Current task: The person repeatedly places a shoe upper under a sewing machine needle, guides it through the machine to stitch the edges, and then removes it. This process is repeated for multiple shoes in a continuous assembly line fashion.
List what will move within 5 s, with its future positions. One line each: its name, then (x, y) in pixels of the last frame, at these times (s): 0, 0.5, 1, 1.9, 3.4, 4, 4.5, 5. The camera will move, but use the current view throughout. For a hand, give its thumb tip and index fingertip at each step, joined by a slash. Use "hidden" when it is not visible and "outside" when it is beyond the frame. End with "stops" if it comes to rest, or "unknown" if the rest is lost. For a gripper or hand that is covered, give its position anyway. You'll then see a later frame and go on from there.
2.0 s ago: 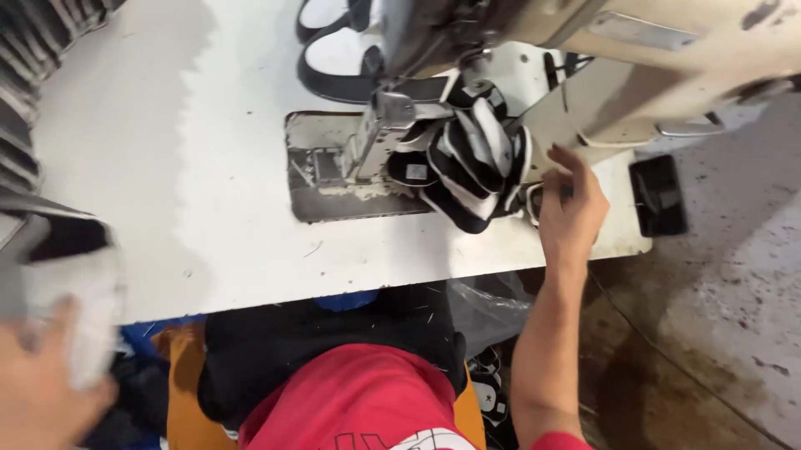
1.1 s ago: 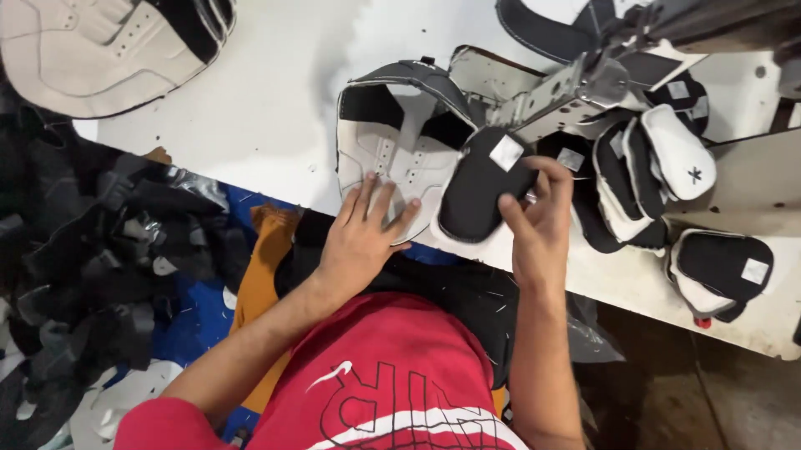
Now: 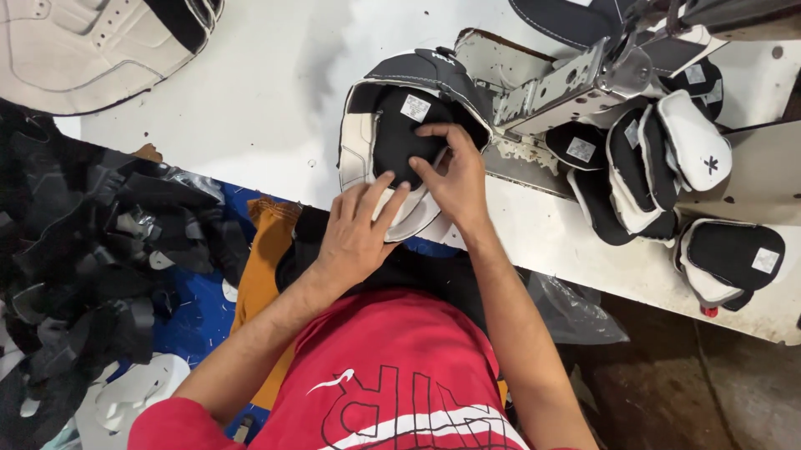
black and white shoe upper: (403, 144) (405, 149) (417, 145) (447, 213) (579, 108) (585, 113) (592, 114) (598, 109)
padded shoe tongue with label: (408, 135) (412, 143) (429, 130) (489, 234) (660, 81) (651, 81) (652, 82) (651, 75)
left hand: (401, 241)/(403, 191) (399, 242)/(403, 189) (377, 212)/(382, 189) (401, 211)/(409, 198) (537, 66)/(546, 44) (540, 70)/(539, 53) (540, 69)/(542, 54) (540, 50)/(544, 36)
right hand: (413, 163)/(424, 133) (459, 180)/(466, 158) (471, 192)/(454, 183) (513, 245)/(517, 215) (676, 121)/(760, 33) outside outside outside

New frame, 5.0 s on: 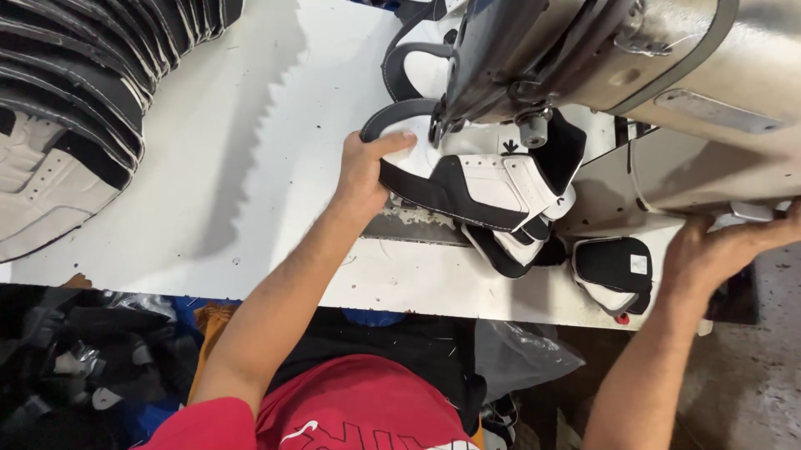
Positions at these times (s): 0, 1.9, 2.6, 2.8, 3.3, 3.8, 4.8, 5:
black and white shoe upper: (473, 169) (402, 72) (421, 90) stops
black and white shoe upper: (53, 188) (53, 188) (69, 167) (88, 204) (329, 224) (341, 221) (344, 230) (346, 232)
padded shoe tongue with label: hidden hidden hidden hidden (470, 232) (334, 221) (345, 221) (345, 226)
left hand: (407, 140)/(409, 129) (363, 74)/(373, 69) (67, 252)/(51, 179) (139, 299)/(130, 218) (354, 313)/(358, 260) (339, 306)/(359, 275) (358, 312)/(348, 262) (355, 309)/(346, 264)
right hand: (711, 226)/(795, 204) (776, 264)/(767, 259) (536, 120)/(542, 110) (605, 125)/(604, 130) (488, 249)/(505, 234) (356, 234)/(360, 209) (374, 239)/(376, 217) (391, 262)/(400, 244)

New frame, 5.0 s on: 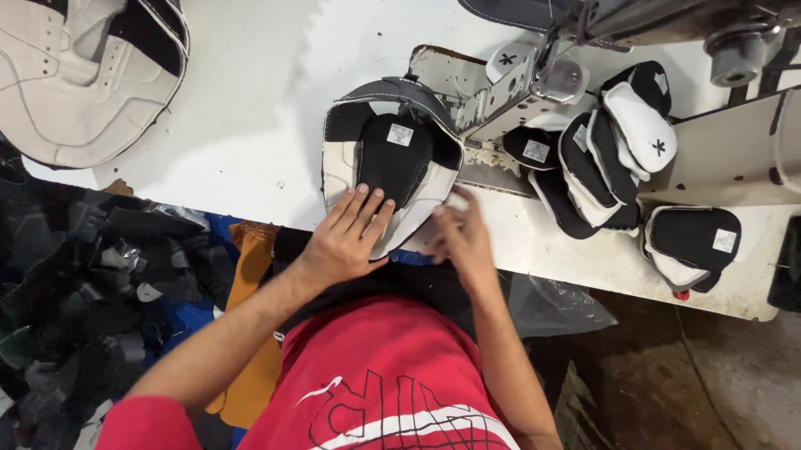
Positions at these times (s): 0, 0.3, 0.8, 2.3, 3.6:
black and white shoe upper: (390, 165) (392, 164) (394, 187) (557, 153) (562, 112)
padded shoe tongue with label: (393, 159) (396, 156) (428, 200) (582, 190) (570, 82)
left hand: (392, 252)/(389, 202) (370, 227)/(389, 195) (341, 217)/(347, 198) (464, 156)/(478, 142) (500, 72)/(506, 57)
right hand: (438, 208)/(449, 188) (421, 208)/(418, 202) (479, 202)/(471, 170) (589, 234)/(685, 155) (580, 75)/(576, 57)

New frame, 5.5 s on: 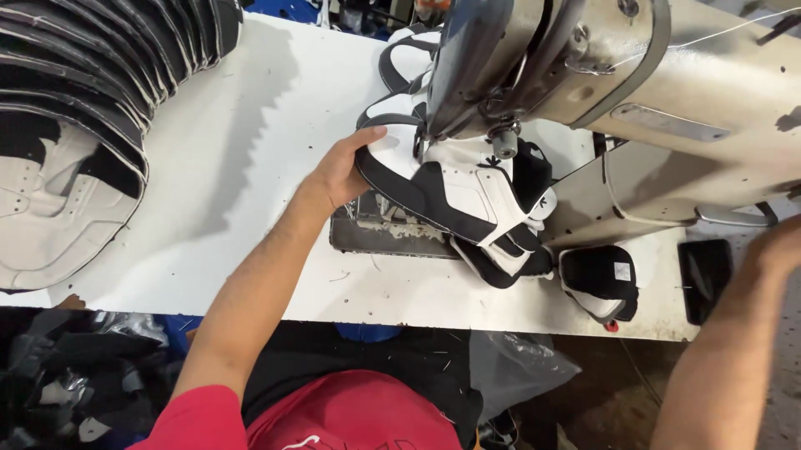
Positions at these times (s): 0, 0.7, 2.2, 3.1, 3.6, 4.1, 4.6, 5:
black and white shoe upper: (453, 181) (382, 105) (378, 162) stops
black and white shoe upper: (63, 206) (63, 206) (304, 267) (328, 255) (330, 252) (320, 259) (357, 289) (386, 284)
padded shoe tongue with label: hidden hidden (436, 278) (336, 248) (334, 247) (322, 255) (389, 294) (416, 295)
left hand: (382, 126)/(400, 131) (333, 126)/(334, 117) (331, 353)/(340, 293) (327, 329)/(342, 298) (339, 339)/(341, 286) (330, 320)/(329, 284) (315, 312)/(320, 288) (342, 294)/(348, 268)
right hand: (800, 192)/(789, 172) (596, 200)/(591, 170) (446, 298)/(460, 266) (344, 265)/(350, 235) (344, 266)/(348, 239) (366, 292)/(359, 280) (417, 288)/(415, 267) (446, 292)/(446, 267)

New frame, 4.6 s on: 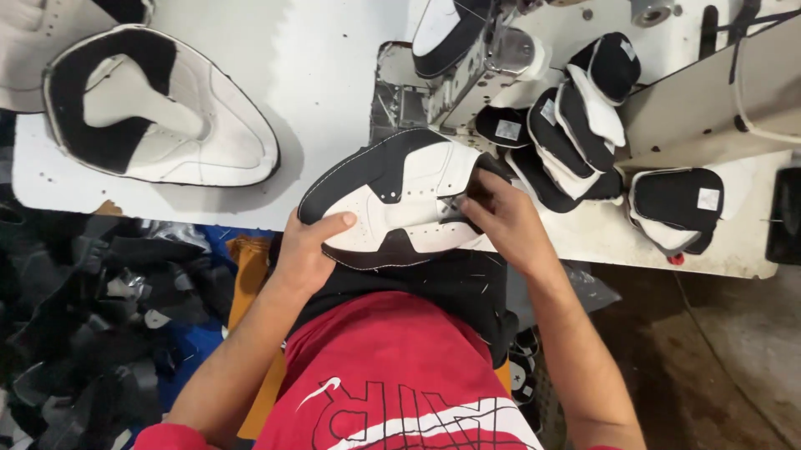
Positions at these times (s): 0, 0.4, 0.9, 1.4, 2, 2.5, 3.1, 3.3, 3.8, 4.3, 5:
black and white shoe upper: (398, 200) (432, 195) (495, 89) (502, 57) (502, 77) (512, 64) (521, 70) (522, 63) (514, 78) outside outside
black and white shoe upper: (160, 110) (160, 110) (160, 110) (160, 110) (160, 110) (160, 110) (160, 110) (160, 110) (160, 110) (160, 110) (241, 134)
padded shoe tongue with label: (432, 209) (464, 213) (534, 80) (544, 45) (521, 51) (543, 42) (540, 50) (543, 44) (537, 54) hidden hidden
left hand: (351, 222)/(357, 197) (380, 205)/(387, 177) (435, 81)/(444, 56) (449, 56)/(453, 35) (449, 54)/(450, 31) (451, 40)/(456, 30) (450, 25)/(455, 14) (452, 13)/(460, 3) outside/(445, 10) outside (327, 215)/(301, 160)
right hand: (463, 205)/(463, 182) (499, 211)/(500, 183) (568, 100)/(605, 52) (585, 60)/(619, 5) (519, 20)/outside (761, 130)/outside (788, 122)/outside (736, 123)/outside unknown

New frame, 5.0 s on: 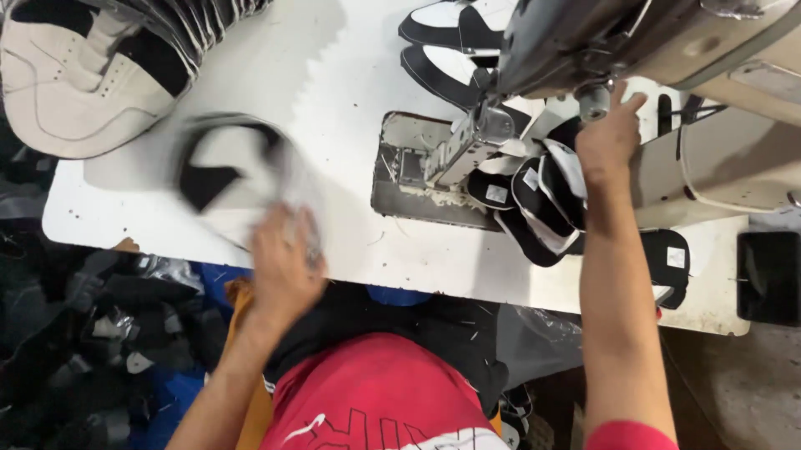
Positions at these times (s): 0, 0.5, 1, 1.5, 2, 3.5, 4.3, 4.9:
black and white shoe upper: (248, 185) (342, 203) (342, 205) (337, 195) (336, 191) (470, 199) (502, 112) (489, 130)
padded shoe tongue with label: hidden (468, 205) (350, 198) (343, 193) (341, 192) (499, 226) (531, 106) (502, 114)
left hand: (323, 258)/(301, 207) (379, 291)/(378, 248) (364, 285)/(369, 249) (362, 283)/(355, 230) (363, 264)/(350, 218) (409, 208)/(420, 191) (449, 105)/(448, 86) (444, 105)/(448, 94)
right hand: (583, 126)/(621, 81) (477, 227)/(485, 193) (361, 216)/(367, 188) (353, 214)/(360, 191) (381, 235)/(376, 225) (523, 261)/(575, 211) (568, 105)/(594, 55) (505, 100)/(498, 83)

